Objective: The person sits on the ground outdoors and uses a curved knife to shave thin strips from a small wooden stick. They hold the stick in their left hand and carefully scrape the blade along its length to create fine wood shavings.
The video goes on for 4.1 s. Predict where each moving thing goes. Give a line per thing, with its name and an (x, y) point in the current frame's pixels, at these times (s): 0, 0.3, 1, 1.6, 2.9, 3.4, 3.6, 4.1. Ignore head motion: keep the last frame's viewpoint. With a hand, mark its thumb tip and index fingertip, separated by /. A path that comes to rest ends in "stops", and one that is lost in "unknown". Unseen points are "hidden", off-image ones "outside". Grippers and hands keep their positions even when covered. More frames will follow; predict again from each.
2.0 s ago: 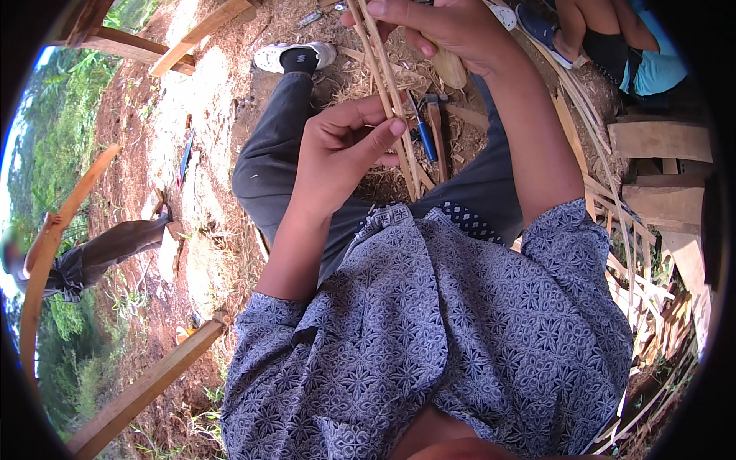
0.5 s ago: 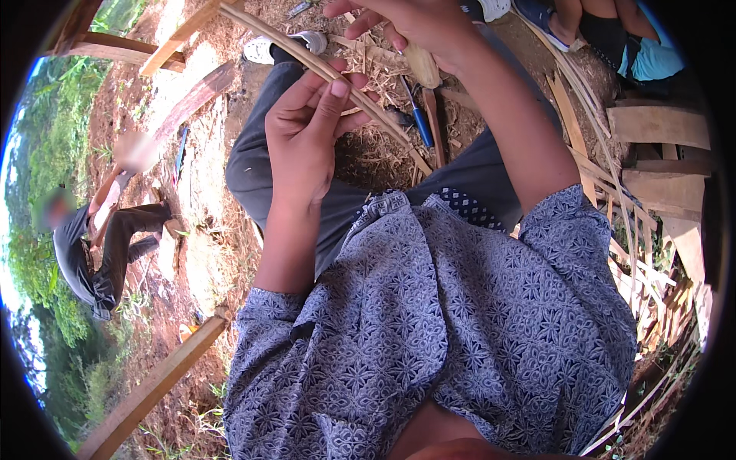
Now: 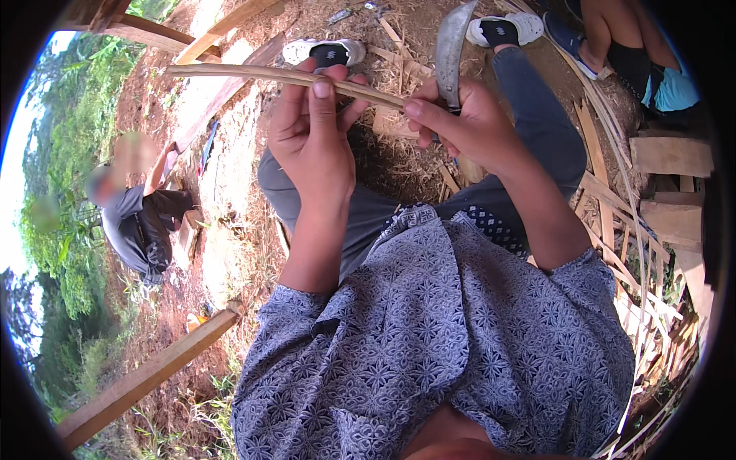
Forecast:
curved knife with wooden handle: (453, 101) (445, 107) (442, 117) (398, 157) (429, 199) (414, 131) (406, 124) (400, 113)
thin bamboo stick: (293, 78) (306, 78) (282, 124) (271, 149) (200, 170) (257, 132) (266, 137) (260, 137)
thin bamboo stick: (293, 74) (307, 73) (285, 127) (273, 153) (213, 175) (260, 139) stops
left hand: (317, 83)/(312, 59) (347, 93)/(331, 65) (346, 101)/(342, 94) (334, 108)/(324, 104) (279, 68)/(257, 74) (295, 92)/(311, 85) (339, 90)/(332, 86) (327, 79)/(345, 101)
right hand: (406, 104)/(406, 109) (410, 110)/(414, 117) (443, 75)/(391, 79) (405, 133)/(386, 126) (424, 187)/(418, 189) (422, 133)/(405, 118) (413, 125)/(397, 108) (405, 115)/(397, 100)

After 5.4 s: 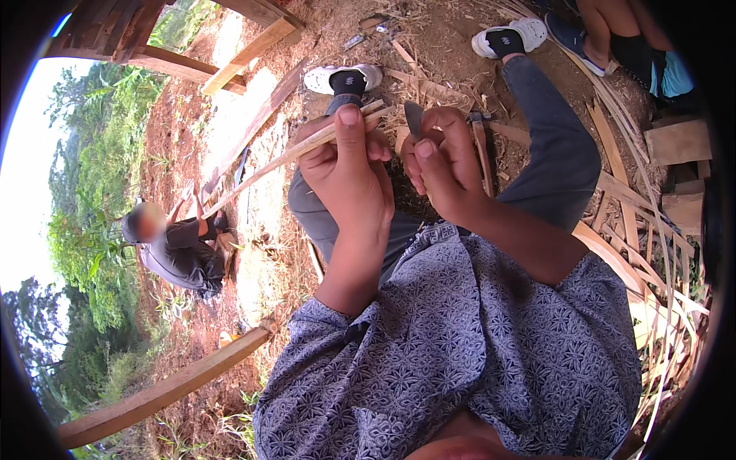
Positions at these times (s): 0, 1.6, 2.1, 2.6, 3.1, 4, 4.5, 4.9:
curved knife with wooden handle: (419, 138) (413, 125) (514, 74) (463, 163) (425, 175) (416, 145) (478, 157) (470, 161)
thin bamboo stick: (290, 153) (307, 139) (337, 151) (297, 168) (297, 191) (310, 165) (304, 155) (346, 169)
thin bamboo stick: (293, 158) (309, 146) (338, 160) (306, 175) (312, 198) (316, 173) (308, 159) (341, 180)
left hand: (342, 109)/(349, 120) (361, 99)/(371, 109) (353, 129)/(367, 136) (358, 135)/(350, 124) (373, 138)/(352, 135) (367, 123)/(361, 120) (322, 132)/(336, 135) (403, 155)/(397, 147)
right hand: (417, 145)/(414, 130) (416, 138)/(419, 119) (500, 71)/(504, 65) (465, 141)/(446, 130) (430, 164)/(409, 142) (415, 155)/(415, 130) (476, 138)/(475, 136) (454, 143)/(444, 154)

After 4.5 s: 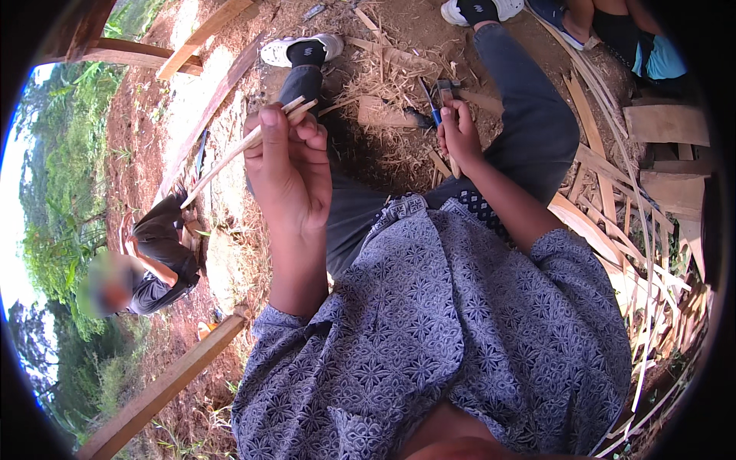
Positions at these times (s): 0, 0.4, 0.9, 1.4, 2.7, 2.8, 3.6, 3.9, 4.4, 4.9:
curved knife with wooden handle: (443, 127) (435, 132) (427, 132) (509, 123) (449, 123) (445, 125) (434, 126) (435, 127) (433, 130) (437, 132)
thin bamboo stick: (247, 143) (296, 151) (299, 152) (436, 100) (387, 132) (385, 134) (391, 134) (391, 134) (392, 134) (400, 129)
thin bamboo stick: (252, 146) (291, 165) (275, 173) (216, 252) hidden hidden hidden hidden hidden hidden
left hand: (265, 114)/(281, 115) (359, 130)/(351, 122) (294, 128)/(299, 123) (231, 219)/(236, 212) (384, 136)/(382, 144) (385, 138)/(385, 145) (385, 145)/(386, 143) (386, 143)/(384, 144) (386, 143)/(384, 146) (398, 136)/(396, 136)
right hand: (440, 107)/(440, 104) (417, 113)/(406, 126) (401, 138)/(407, 145) (492, 101)/(495, 109) (438, 116)/(441, 102) (434, 119)/(435, 106) (422, 122)/(426, 122) (423, 122)/(426, 123) (419, 121)/(426, 126) (421, 123)/(429, 129)

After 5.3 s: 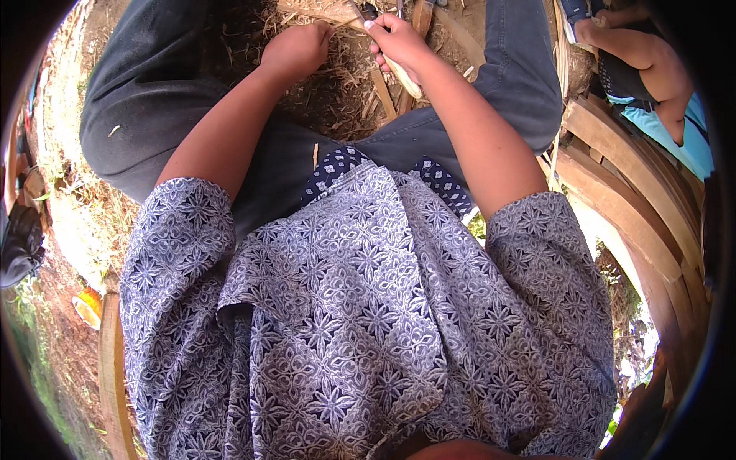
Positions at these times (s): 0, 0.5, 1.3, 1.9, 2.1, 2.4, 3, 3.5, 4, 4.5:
curved knife with wooden handle: (377, 43) (379, 42) (375, 35) (374, 36) (395, 44) (397, 56) (428, 59) (527, 54) (533, 58) (416, 45)
thin bamboo stick: (333, 26) (334, 27) (334, 24) (335, 24) (348, 25) (217, 20) (275, 5) outside outside (228, 28)
left hand: (332, 32)/(320, 37) (335, 29)/(321, 34) (333, 24)/(318, 31) (337, 26)/(324, 32) (342, 5)/(337, 18) outside outside outside outside (86, 59)/(128, 32)
right hand: (365, 26)/(368, 34) (366, 24)/(369, 34) (367, 20)/(363, 25) (361, 18)/(363, 26) (390, 22)/(383, 31) (392, 38)/(385, 46) (393, 67)/(380, 60) (502, 40)/(483, 36) (507, 42)/(489, 36) (379, 43)/(360, 38)

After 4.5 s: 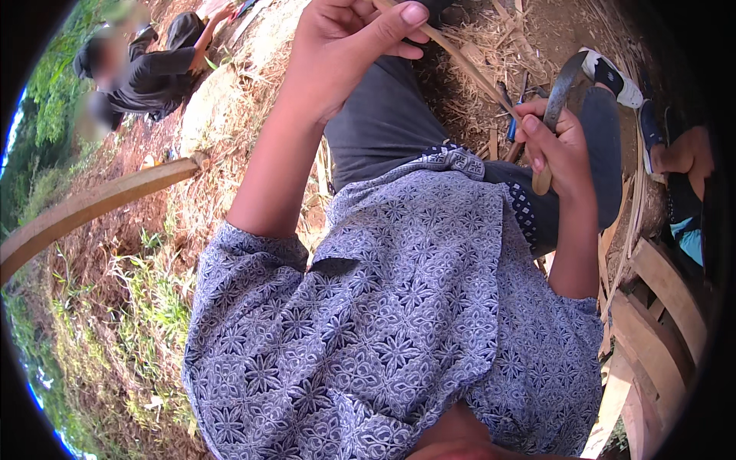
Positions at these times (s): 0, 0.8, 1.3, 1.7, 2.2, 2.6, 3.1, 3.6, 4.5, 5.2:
curved knife with wooden handle: (549, 127) (520, 129) (588, 115) (607, 106) (590, 108) (581, 109) (594, 86) (606, 94) (608, 94) (613, 98)
thin bamboo stick: (449, 48) (419, 77) (508, 103) (564, 131) (548, 116) (543, 114) (548, 106) (552, 109) (555, 114) (559, 117)
thin bamboo stick: hidden (345, 149) (316, 61) (495, 71) (539, 112) (536, 110) (542, 102) (543, 102) (551, 108) (553, 110)
left hand: outside/(397, 2) (344, 135)/(336, 140) (322, 68)/(324, 64) (489, 63)/(500, 56) (546, 100)/(550, 90) (544, 105)/(545, 91) (539, 118)/(542, 101) (538, 122)/(544, 106) (544, 128)/(550, 112) (545, 122)/(555, 114)
right hand: (526, 114)/(514, 107) (502, 123)/(494, 118) (584, 88)/(566, 87) (601, 37)/(594, 50) (588, 29)/(581, 43) (576, 42)/(568, 45) (576, 55)/(566, 48) (606, 64)/(579, 57) (601, 66)/(577, 49) (603, 62)/(594, 55)

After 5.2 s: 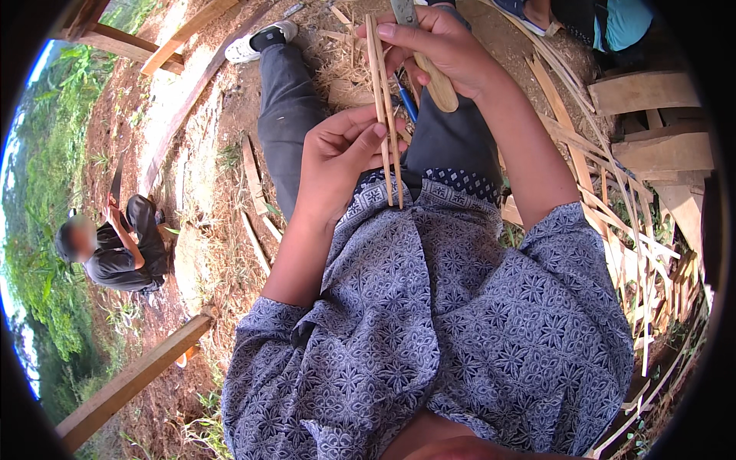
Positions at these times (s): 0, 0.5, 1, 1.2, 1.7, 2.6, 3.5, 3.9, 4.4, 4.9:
curved knife with wooden handle: (415, 44) (414, 44) (454, 39) (526, 60) (522, 143) (380, 110) (368, 137) (366, 140) (374, 133) (375, 134)
thin bamboo stick: (389, 109) (387, 110) (452, 92) (517, 98) hidden hidden hidden hidden hidden hidden
thin bamboo stick: (379, 109) (378, 110) (366, 113) (360, 116) (365, 98) (340, 112) (342, 121) (351, 132) (350, 129) (350, 123)
left hand: (380, 125)/(389, 108) (375, 122)/(388, 105) (365, 122)/(375, 107) (365, 127)/(368, 111) (374, 111)/(367, 100) (330, 111)/(328, 104) (326, 130)/(332, 125) (338, 148)/(343, 141) (336, 145)/(341, 138) (332, 135)/(335, 128)
right hand: (377, 29)/(373, 30) (376, 29)/(371, 37) (448, 5)/(438, 10) (511, 49)/(504, 51) (516, 130)/(517, 137) (358, 124)/(359, 119) (374, 145)/(370, 133) (367, 143)/(367, 142) (365, 138)/(366, 138) (371, 133)/(374, 134)

